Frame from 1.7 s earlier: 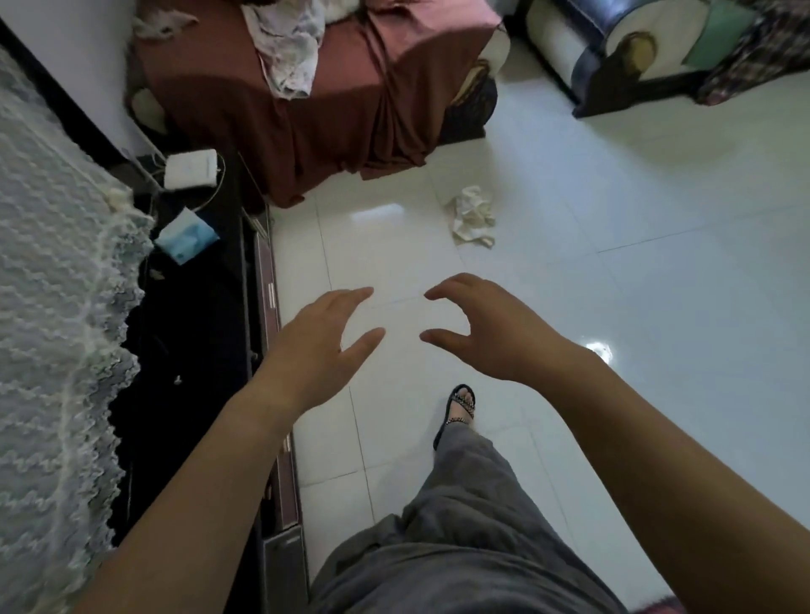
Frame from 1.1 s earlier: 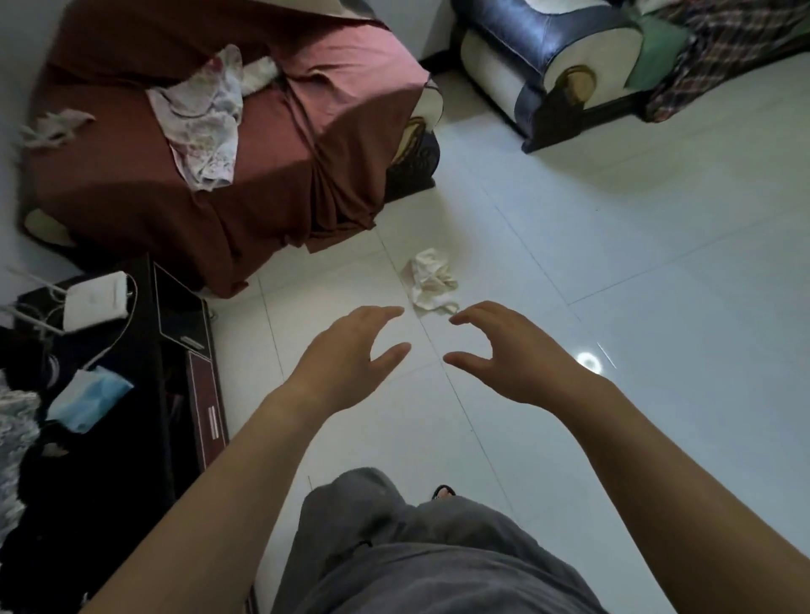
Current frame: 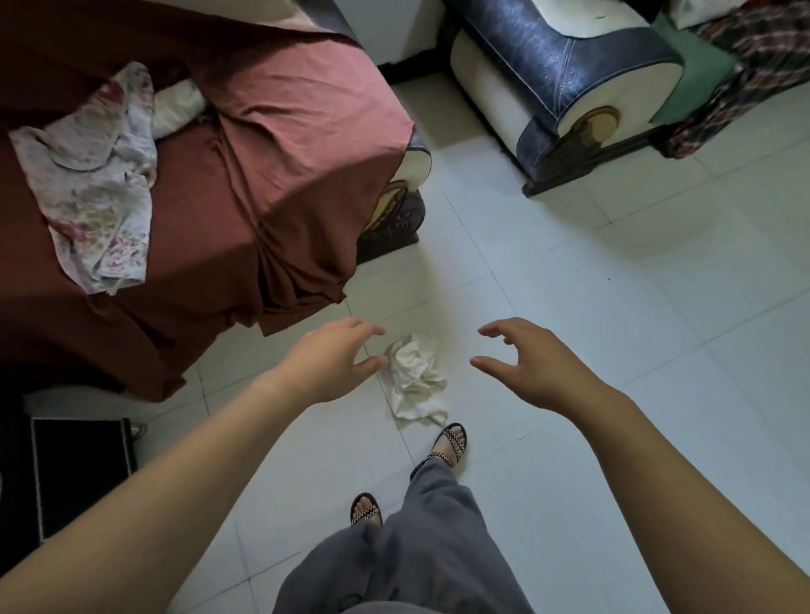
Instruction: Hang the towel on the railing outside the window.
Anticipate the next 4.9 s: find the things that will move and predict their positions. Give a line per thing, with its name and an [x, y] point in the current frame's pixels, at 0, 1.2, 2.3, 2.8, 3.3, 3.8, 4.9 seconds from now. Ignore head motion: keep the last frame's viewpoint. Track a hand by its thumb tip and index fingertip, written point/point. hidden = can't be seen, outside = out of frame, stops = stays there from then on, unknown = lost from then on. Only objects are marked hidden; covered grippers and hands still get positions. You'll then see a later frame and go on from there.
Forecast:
cream white towel: [416, 380] [416, 380] [476, 236] [548, 91] outside outside outside
left hand: [386, 356]/[385, 327] [387, 333]/[386, 325] [459, 192]/[456, 185] outside outside outside outside
right hand: [470, 357]/[474, 326] [396, 352]/[408, 338] [477, 238]/[486, 203] [569, 31]/[571, 1] outside outside outside

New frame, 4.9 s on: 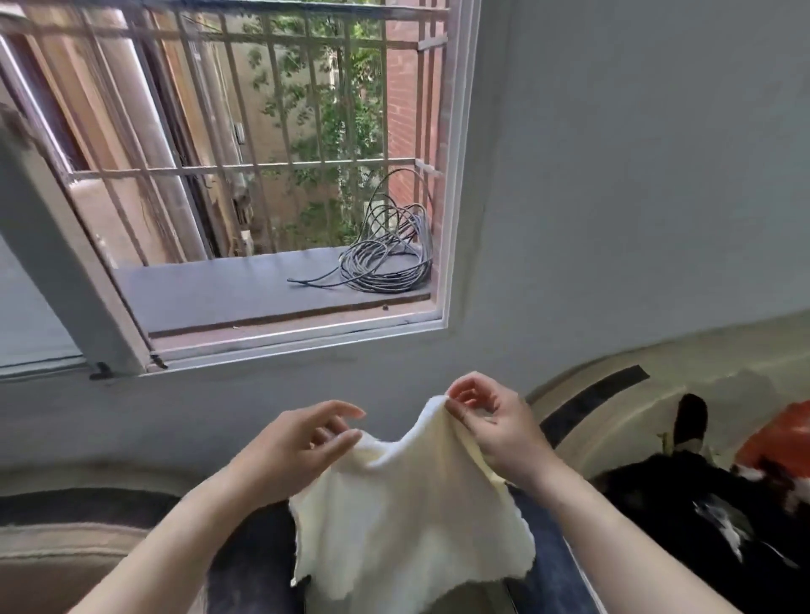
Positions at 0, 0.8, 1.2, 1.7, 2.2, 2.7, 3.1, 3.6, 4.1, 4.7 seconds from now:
cream white towel: [408, 513] [352, 221] [341, 166] [305, 131] [301, 77] [313, 14] [310, 25] [288, 15] [275, 12] [316, 5]
left hand: [360, 434]/[369, 420] [344, 188]/[344, 192] [315, 118]/[317, 123] [299, 64]/[304, 68] [262, 14]/[267, 16] outside outside outside outside outside
right hand: [443, 400]/[448, 407] [356, 150]/[354, 147] [356, 137]/[353, 128] [314, 120]/[309, 117] [312, 57]/[318, 64] outside outside outside/[320, 3] outside outside

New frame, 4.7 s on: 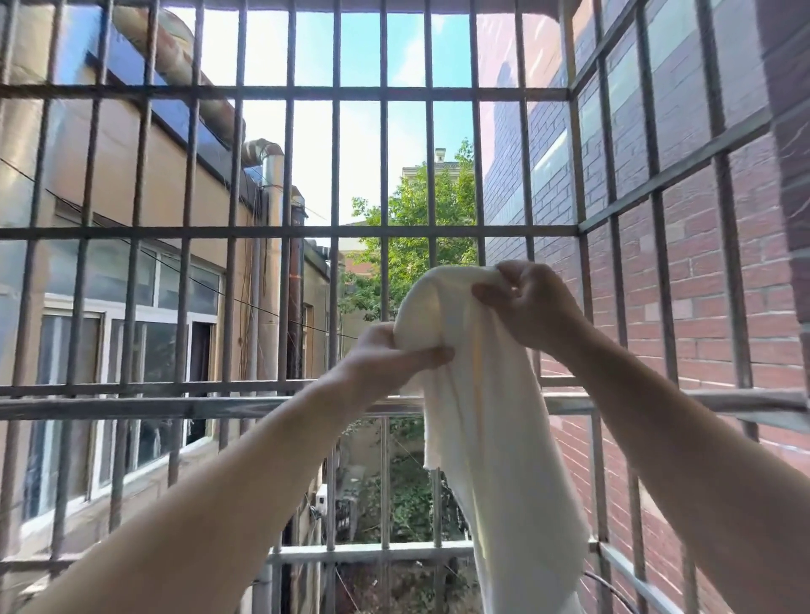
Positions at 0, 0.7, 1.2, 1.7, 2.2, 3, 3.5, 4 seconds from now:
cream white towel: [500, 430] [436, 466] [446, 448] [419, 492] [423, 492] [431, 485] [420, 498] [444, 502]
left hand: [456, 354]/[442, 347] [407, 370]/[388, 355] [408, 365]/[403, 361] [403, 400]/[403, 388] [371, 403]/[369, 392] [369, 398]/[372, 388] [351, 381]/[359, 379] [370, 394]/[372, 388]
right hand: [475, 284]/[478, 291] [451, 400]/[460, 391] [453, 332]/[452, 318] [463, 402]/[464, 385] [472, 391]/[472, 383] [469, 366]/[471, 364] [444, 391]/[448, 388] [448, 402]/[452, 394]

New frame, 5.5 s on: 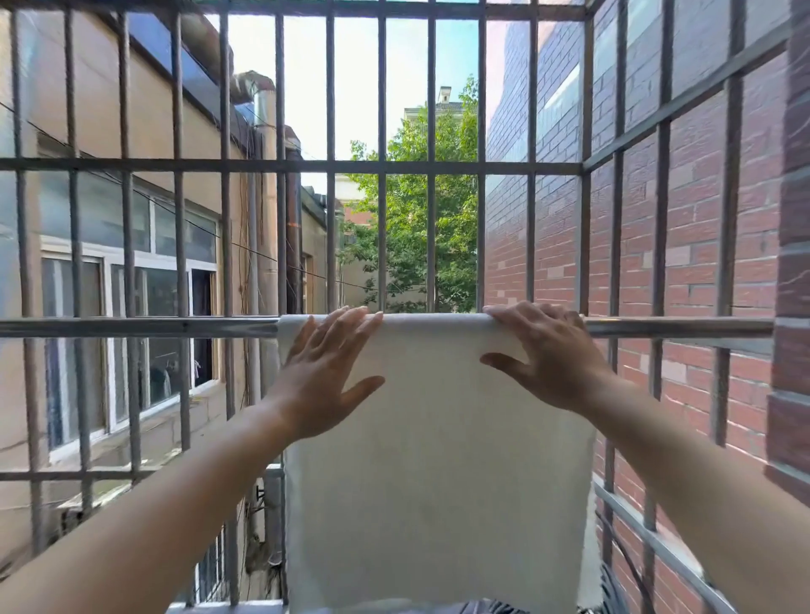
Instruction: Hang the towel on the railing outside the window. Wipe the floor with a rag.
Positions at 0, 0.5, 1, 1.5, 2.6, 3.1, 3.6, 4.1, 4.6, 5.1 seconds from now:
cream white towel: [437, 462] [432, 479] [432, 479] [432, 479] hidden hidden hidden hidden hidden hidden
left hand: [381, 377]/[377, 313] [383, 397]/[382, 338] [319, 543]/[321, 462] outside unknown
right hand: [482, 352]/[489, 314] [458, 383]/[463, 325] [379, 536]/[403, 471] outside unknown

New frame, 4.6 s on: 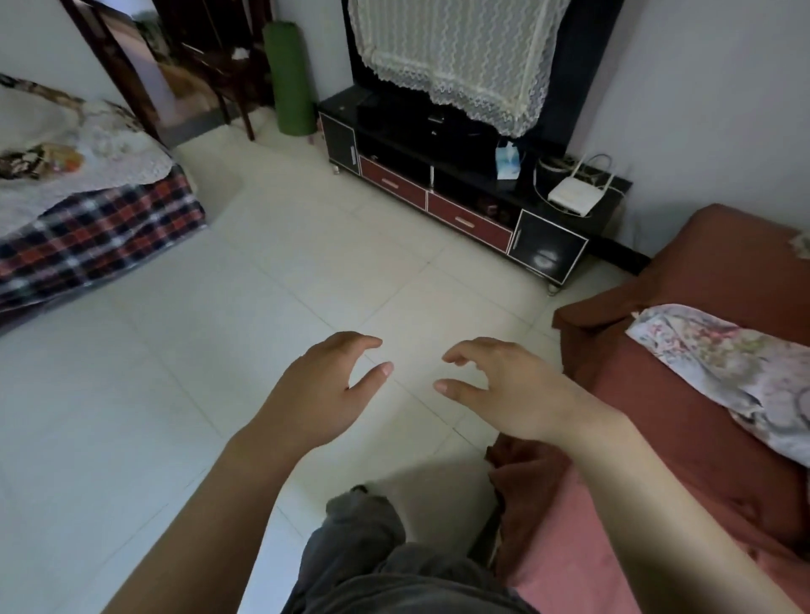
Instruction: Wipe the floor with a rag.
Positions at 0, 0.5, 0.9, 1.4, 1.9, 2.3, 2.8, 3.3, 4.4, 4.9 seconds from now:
left hand: [391, 359]/[385, 338] [380, 150]/[377, 150] [361, 64]/[360, 66] [347, 14]/[345, 16] outside outside outside outside [219, 4]/[225, 8] [230, 37]/[236, 41]
right hand: [434, 376]/[437, 351] [402, 160]/[407, 161] [375, 73]/[379, 76] [355, 16]/[357, 21] outside outside outside outside [224, 11]/[233, 14] [234, 50]/[242, 50]

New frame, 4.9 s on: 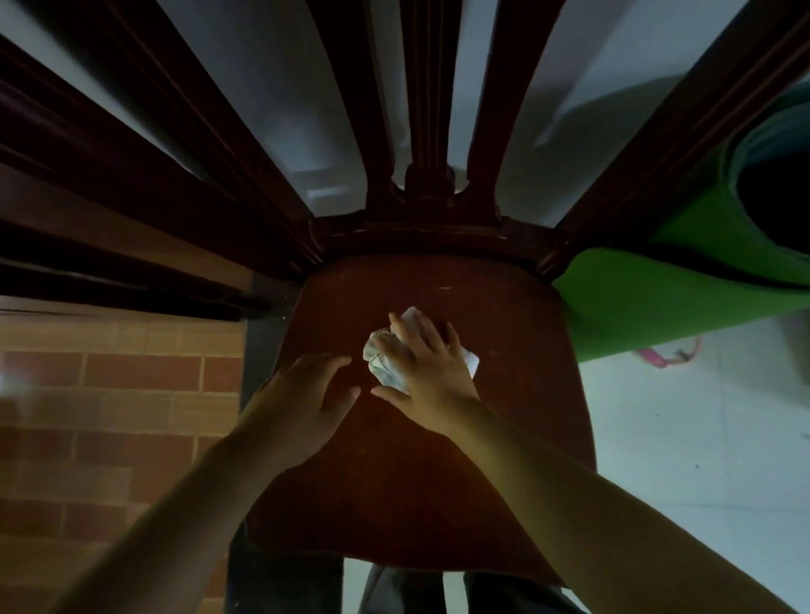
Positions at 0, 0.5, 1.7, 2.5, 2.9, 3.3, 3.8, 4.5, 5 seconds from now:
small crumpled white rag: [408, 353] [516, 400] hidden hidden hidden hidden hidden hidden hidden
left hand: [360, 384]/[351, 347] [477, 368]/[465, 314] unknown
right hand: [375, 387]/[377, 336] [514, 402]/[514, 367] unknown

